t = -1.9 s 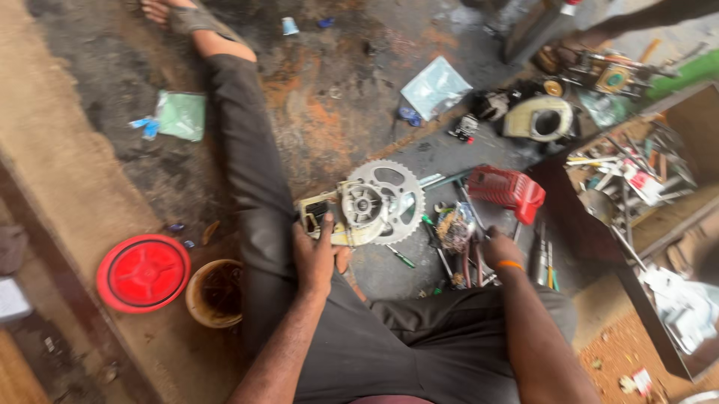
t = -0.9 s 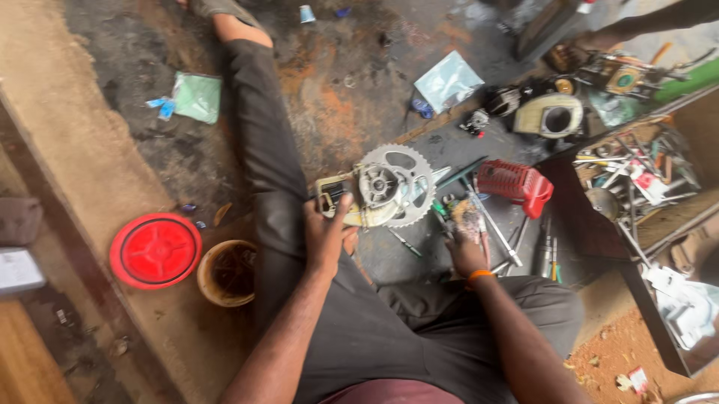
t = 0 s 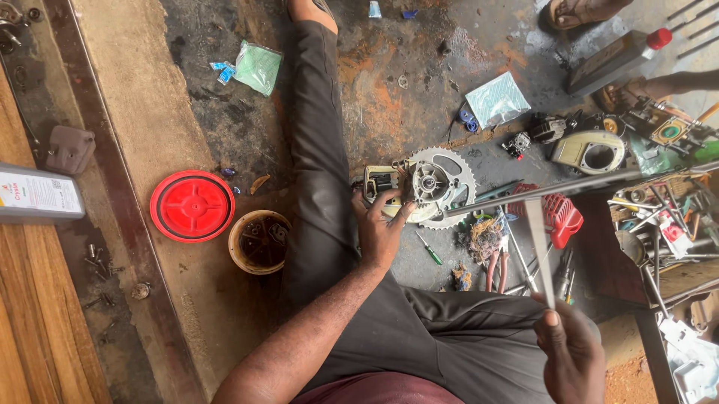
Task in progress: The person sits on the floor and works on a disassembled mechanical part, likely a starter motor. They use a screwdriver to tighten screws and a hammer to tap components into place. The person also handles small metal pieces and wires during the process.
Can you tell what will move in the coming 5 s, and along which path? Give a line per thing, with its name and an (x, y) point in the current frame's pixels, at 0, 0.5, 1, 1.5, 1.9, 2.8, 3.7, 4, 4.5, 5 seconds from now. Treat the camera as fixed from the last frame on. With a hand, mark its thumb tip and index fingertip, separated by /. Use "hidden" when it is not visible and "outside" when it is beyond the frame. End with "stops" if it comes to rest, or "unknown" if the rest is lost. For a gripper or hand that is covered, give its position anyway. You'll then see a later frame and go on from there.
steel T-handle socket wrench: (538, 236) (506, 236) (478, 224) (513, 249) (490, 250) (514, 224) (497, 221) (493, 226) (494, 194) (504, 195)
right hand: (550, 316)/(535, 297) (538, 297)/(541, 278) (514, 296)/(520, 280) (535, 301)/(543, 283) (519, 307)/(525, 288) (538, 296)/(544, 282) (517, 285)/(524, 267) (517, 289)/(526, 272) (517, 263)/(523, 246) (528, 267)/(532, 251)

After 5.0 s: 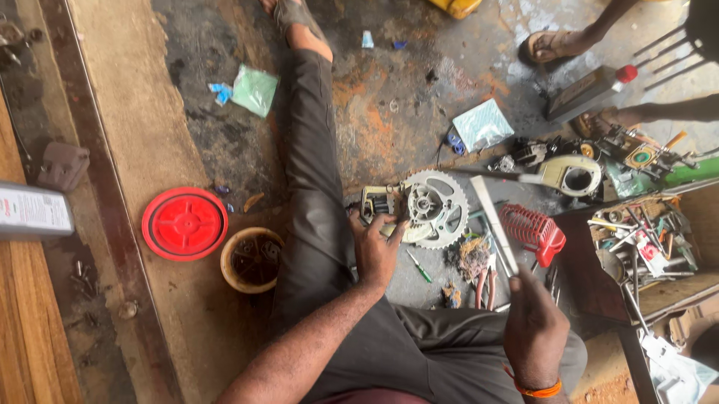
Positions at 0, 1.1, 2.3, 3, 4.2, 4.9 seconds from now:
metal engine housing with ignition coil and wires: (406, 209) (404, 210) (402, 209) (401, 211) (423, 236) (448, 273)
steel T-handle socket wrench: (491, 215) (522, 224) (531, 281) (507, 232) (515, 224) (515, 224)
left hand: (406, 227)/(392, 222) (406, 225)/(393, 222) (404, 227)/(392, 220) (390, 213)/(364, 197) (400, 217)/(396, 219) (381, 205)/(385, 202)
right hand: (515, 284)/(519, 269) (534, 290)/(541, 274) (537, 328)/(549, 312) (506, 264)/(494, 259) (462, 282)/(495, 223) (503, 288)/(487, 274)

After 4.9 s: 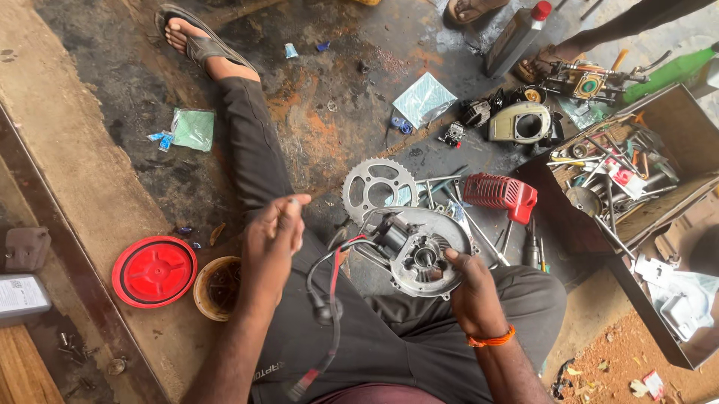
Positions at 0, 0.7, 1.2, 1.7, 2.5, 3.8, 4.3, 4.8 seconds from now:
metal engine housing with ignition coil and wires: (420, 251) (378, 175) (382, 179) (379, 177) (386, 178) stops
left hand: (294, 205)/(308, 201) (364, 183)/(363, 181) (369, 189)/(367, 180) (365, 183)/(357, 182) (238, 302)/(240, 315) outside (156, 396)/(144, 400) (66, 396)/outside
right hand: (451, 252)/(436, 242) (404, 186)/(395, 193) (407, 193)/(402, 202) (417, 187)/(416, 186) (399, 319)/(398, 295) unknown

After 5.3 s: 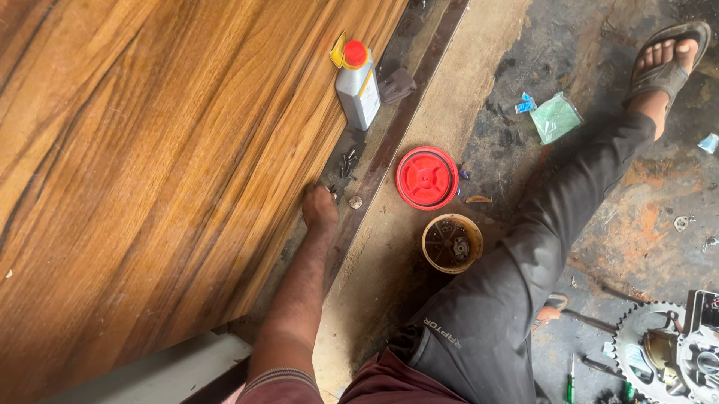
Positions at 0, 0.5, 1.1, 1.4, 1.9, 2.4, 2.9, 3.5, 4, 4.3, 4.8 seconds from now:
bunch of small dark screws: (333, 192) (398, 216) (520, 262) (622, 387) outside (582, 375) (582, 377) (586, 402) (580, 391) (570, 369) (572, 371)
left hand: (319, 196)/(317, 178) (332, 192)/(331, 187) (521, 261)/(520, 265) (636, 380)/(627, 377) outside (594, 380)/(597, 390) (595, 379)/(596, 388) (602, 399)/outside (591, 387)/(592, 398) (593, 381)/(588, 379) (592, 370)/(595, 380)
right hand: (558, 401)/(559, 388) (571, 390)/(571, 379) (589, 401)/(592, 390) outside outside outside (716, 393)/(717, 387) outside outside outside outside

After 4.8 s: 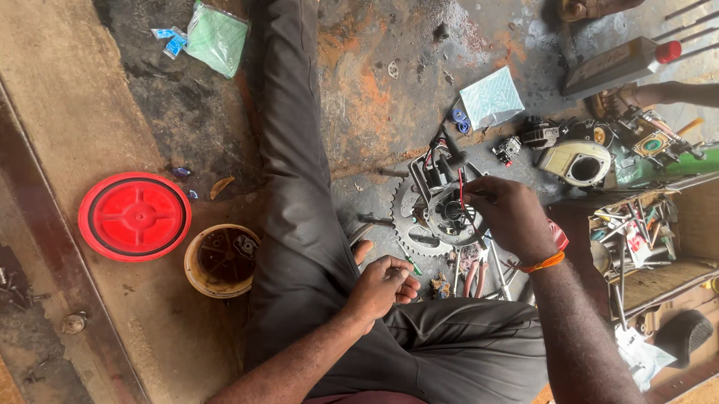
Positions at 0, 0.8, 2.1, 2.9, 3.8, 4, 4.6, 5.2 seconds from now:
metal engine housing with ignition coil and wires: (449, 196) (449, 196) (451, 198) (454, 202) (463, 200) stops
left hand: (404, 269)/(412, 271) (408, 277)/(417, 279) (427, 180)/(457, 157) (431, 208)/(454, 182) (435, 213)/(463, 189) stops
right hand: (468, 200)/(466, 189) (473, 193)/(476, 190) (446, 311)/(436, 308) (474, 219)/(476, 206) (455, 231)/(457, 224) (454, 232)/(457, 224) (458, 227)/(462, 218) (460, 231)/(459, 219)

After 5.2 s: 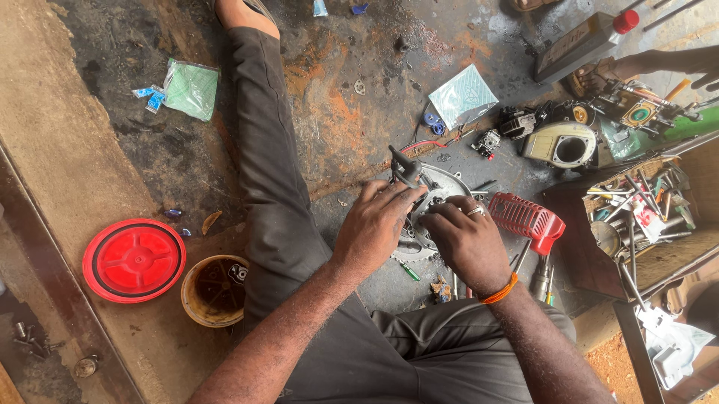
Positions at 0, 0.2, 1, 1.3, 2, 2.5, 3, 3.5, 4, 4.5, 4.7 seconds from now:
dirty wad of cotton rag: (464, 245) (464, 245) (464, 245) (464, 245) (464, 245) (464, 245) (464, 245) (463, 246) (545, 234) (518, 245) (521, 249)
left hand: (406, 215)/(421, 186) (403, 215)/(419, 184) (413, 238)/(413, 214) (423, 249)/(423, 225) (288, 260)/(237, 241) (302, 255)/(240, 234) stops
right hand: (430, 230)/(425, 218) (431, 232)/(423, 220) (454, 283)/(469, 263) (507, 341)/(546, 322) (524, 301)/(539, 303) (436, 278)/(450, 271) (495, 251)/(499, 248) (465, 258)/(481, 227) (558, 238)/(554, 239) (517, 248)/(522, 239) (484, 242)/(483, 223)

